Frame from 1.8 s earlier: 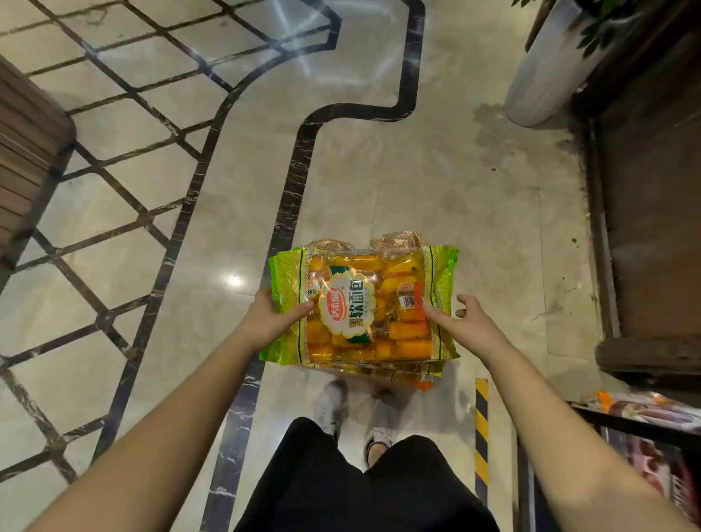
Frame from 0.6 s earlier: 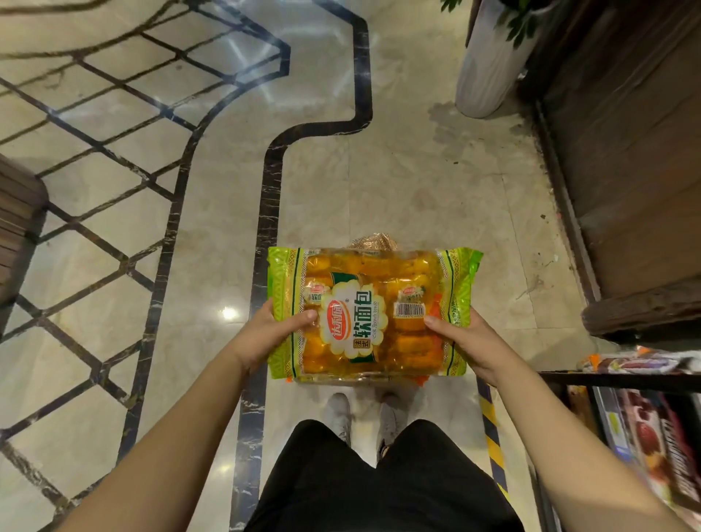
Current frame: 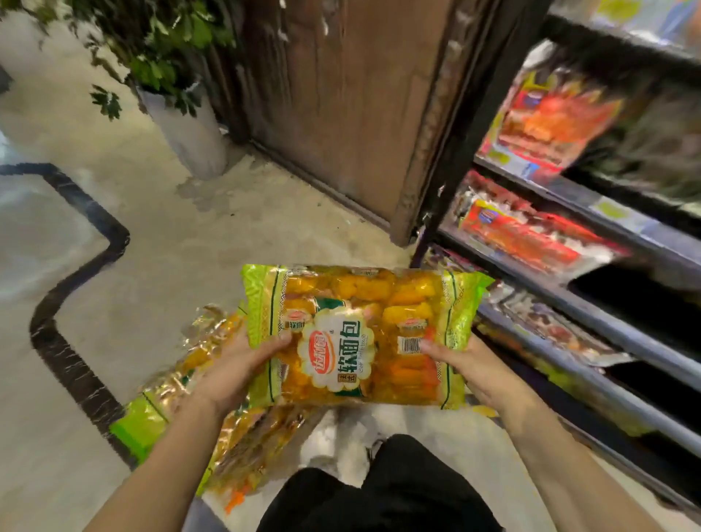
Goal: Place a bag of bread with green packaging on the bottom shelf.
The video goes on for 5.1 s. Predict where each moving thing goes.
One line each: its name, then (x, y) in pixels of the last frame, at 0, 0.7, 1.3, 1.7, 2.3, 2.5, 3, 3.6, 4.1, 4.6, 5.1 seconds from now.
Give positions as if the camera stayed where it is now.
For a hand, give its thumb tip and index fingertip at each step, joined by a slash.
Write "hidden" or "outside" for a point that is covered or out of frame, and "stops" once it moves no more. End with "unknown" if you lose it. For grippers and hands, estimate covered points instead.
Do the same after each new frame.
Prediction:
green-edged bag of bread rolls: (359, 337) (658, 524) (653, 457) (571, 405) (534, 383) (533, 373) (529, 367) (523, 365) (536, 368) (583, 371) (583, 371)
left hand: (294, 347)/(287, 317) (589, 476)/(571, 443) (615, 443)/(580, 405) (531, 397)/(524, 380) (495, 378)/(494, 364) (497, 367)/(494, 354) (497, 349)/(488, 339) (494, 346)/(488, 340) (513, 364)/(501, 342) (545, 378)/(545, 345) (578, 399)/(563, 342)
right hand: (416, 347)/(416, 319) outside outside (611, 445)/(613, 442) (563, 424)/(565, 415) (561, 406)/(564, 398) (556, 389)/(557, 388) (549, 388)/(554, 385) (554, 392)/(564, 386) (592, 391)/(598, 367) (627, 409)/(620, 360)

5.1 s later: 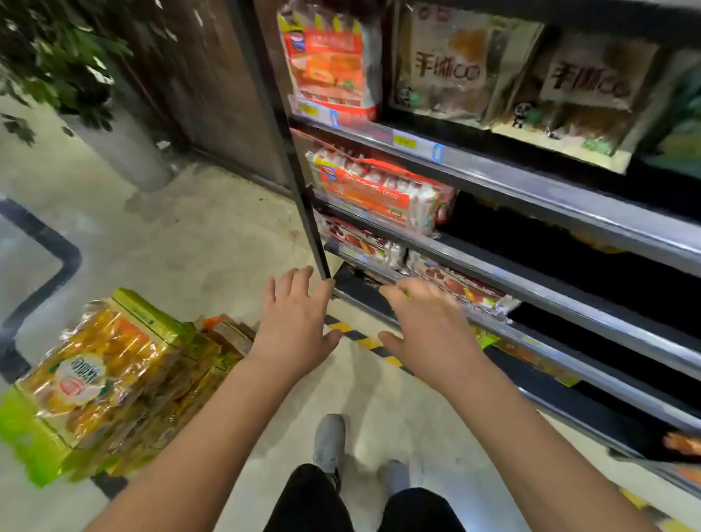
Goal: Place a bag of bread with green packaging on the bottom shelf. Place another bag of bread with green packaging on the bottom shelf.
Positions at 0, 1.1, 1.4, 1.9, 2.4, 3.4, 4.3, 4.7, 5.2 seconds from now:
green-edged bag of bread rolls: (96, 378) (96, 378) (96, 378) (96, 378) (110, 376) (98, 365) (29, 218) (171, 243) (435, 396)
left hand: (344, 327)/(332, 274) outside outside (22, 420)/outside (31, 407)/(7, 442) outside/(17, 399) outside outside/(50, 198) (279, 375)/(335, 300)
right hand: (376, 327)/(379, 281) (22, 412)/(18, 363) (57, 366)/(55, 330) (92, 330)/(94, 303) (105, 329)/(126, 304) (70, 320)/(113, 313) (9, 214)/(68, 186) (148, 290)/(218, 245) outside/(591, 502)

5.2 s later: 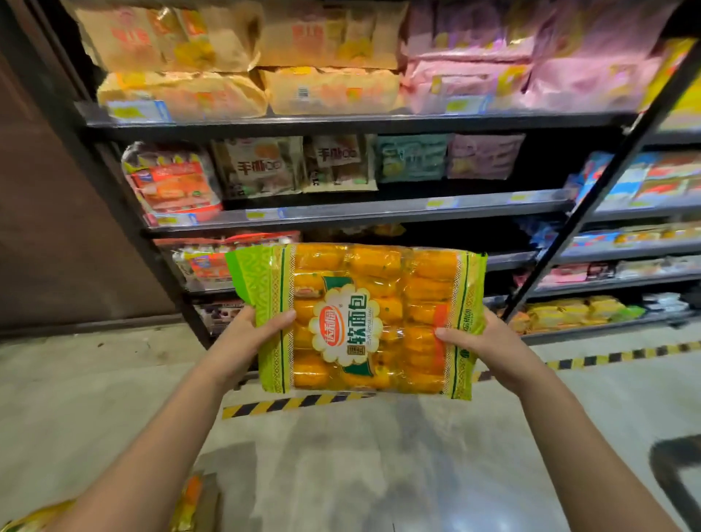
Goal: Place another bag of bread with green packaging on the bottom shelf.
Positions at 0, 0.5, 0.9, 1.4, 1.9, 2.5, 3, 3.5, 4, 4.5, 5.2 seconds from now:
green-edged bag of bread rolls: (365, 319) (442, 290) (432, 282) (439, 312) (427, 335) (417, 327) (412, 331) (411, 332) (410, 331) (415, 326) (434, 315)
left hand: (295, 315)/(288, 295) (394, 295)/(387, 282) (391, 300)/(386, 283) (414, 322)/(402, 316) (403, 349)/(396, 341) (394, 343)/(387, 340) (388, 327)/(380, 330) (388, 334)/(379, 330) (392, 338)/(385, 330) (404, 332)/(387, 323) (432, 272)/(415, 243)
right hand: (434, 329)/(437, 301) (500, 300)/(503, 291) (478, 294)/(483, 284) (477, 317)/(478, 309) (454, 338)/(453, 334) (437, 332)/(438, 325) (436, 322)/(439, 324) (434, 327)/(438, 325) (431, 332)/(433, 327) (428, 330)/(429, 322) (451, 259)/(443, 240)

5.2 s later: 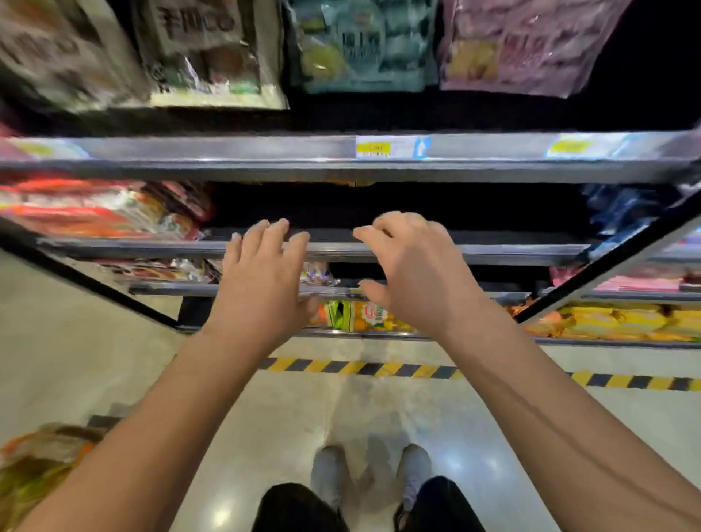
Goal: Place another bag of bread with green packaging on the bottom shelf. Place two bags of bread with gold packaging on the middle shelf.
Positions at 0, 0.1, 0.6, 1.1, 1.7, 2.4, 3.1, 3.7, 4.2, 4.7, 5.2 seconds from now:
left hand: (323, 295)/(305, 231) (294, 279)/(271, 203) (4, 309)/outside unknown
right hand: (361, 278)/(359, 232) (344, 262)/(344, 196) (101, 245)/(53, 105) outside unknown

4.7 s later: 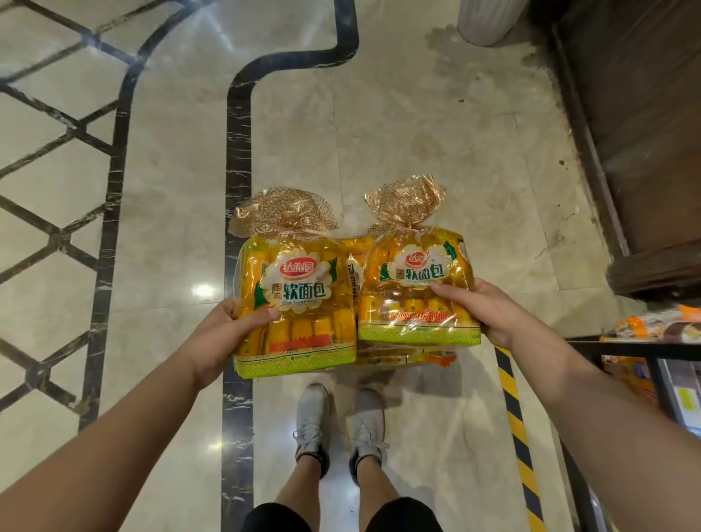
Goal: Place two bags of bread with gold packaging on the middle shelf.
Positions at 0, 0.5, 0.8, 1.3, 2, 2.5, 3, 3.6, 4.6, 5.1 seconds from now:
gold-topped bag of bread rolls: (296, 298) (290, 244) (351, 85) hidden hidden hidden hidden hidden outside outside
gold-topped bag of bread rolls: (416, 283) (505, 241) outside hidden hidden hidden hidden hidden outside outside
left hand: (277, 316)/(272, 299) (255, 264)/(259, 240) (222, 123)/(280, 99) unknown
right hand: (431, 291)/(432, 284) (542, 265)/(517, 240) outside unknown

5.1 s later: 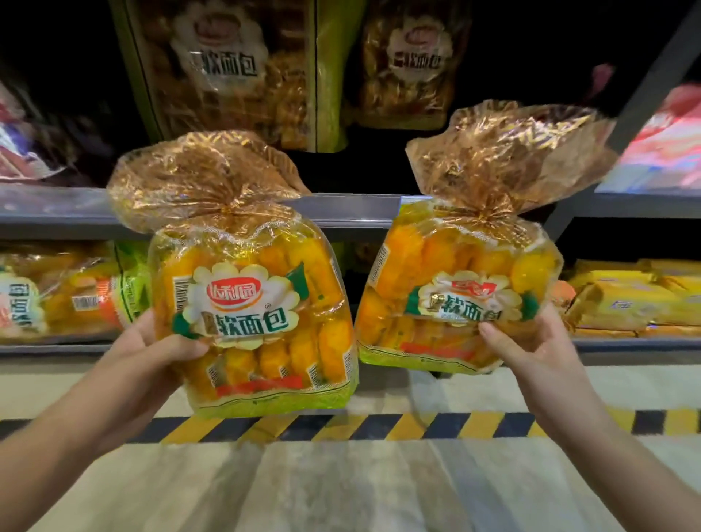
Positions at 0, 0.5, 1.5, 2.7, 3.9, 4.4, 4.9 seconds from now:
gold-topped bag of bread rolls: (252, 309) (258, 323) (290, 331) (408, 292) (401, 292) stops
gold-topped bag of bread rolls: (458, 287) (418, 276) (394, 272) hidden hidden hidden hidden
left hand: (207, 353)/(220, 297) (214, 375)/(223, 303) (250, 386)/(258, 324) (376, 316)/(360, 281) (381, 262)/(356, 264) (382, 317)/(351, 285) (378, 305)/(349, 266)
right hand: (483, 327)/(499, 281) (422, 313)/(448, 286) (408, 272)/(427, 261) (434, 327)/(457, 291) (443, 264)/(441, 274) (426, 300)/(439, 292) (424, 305)/(446, 297)

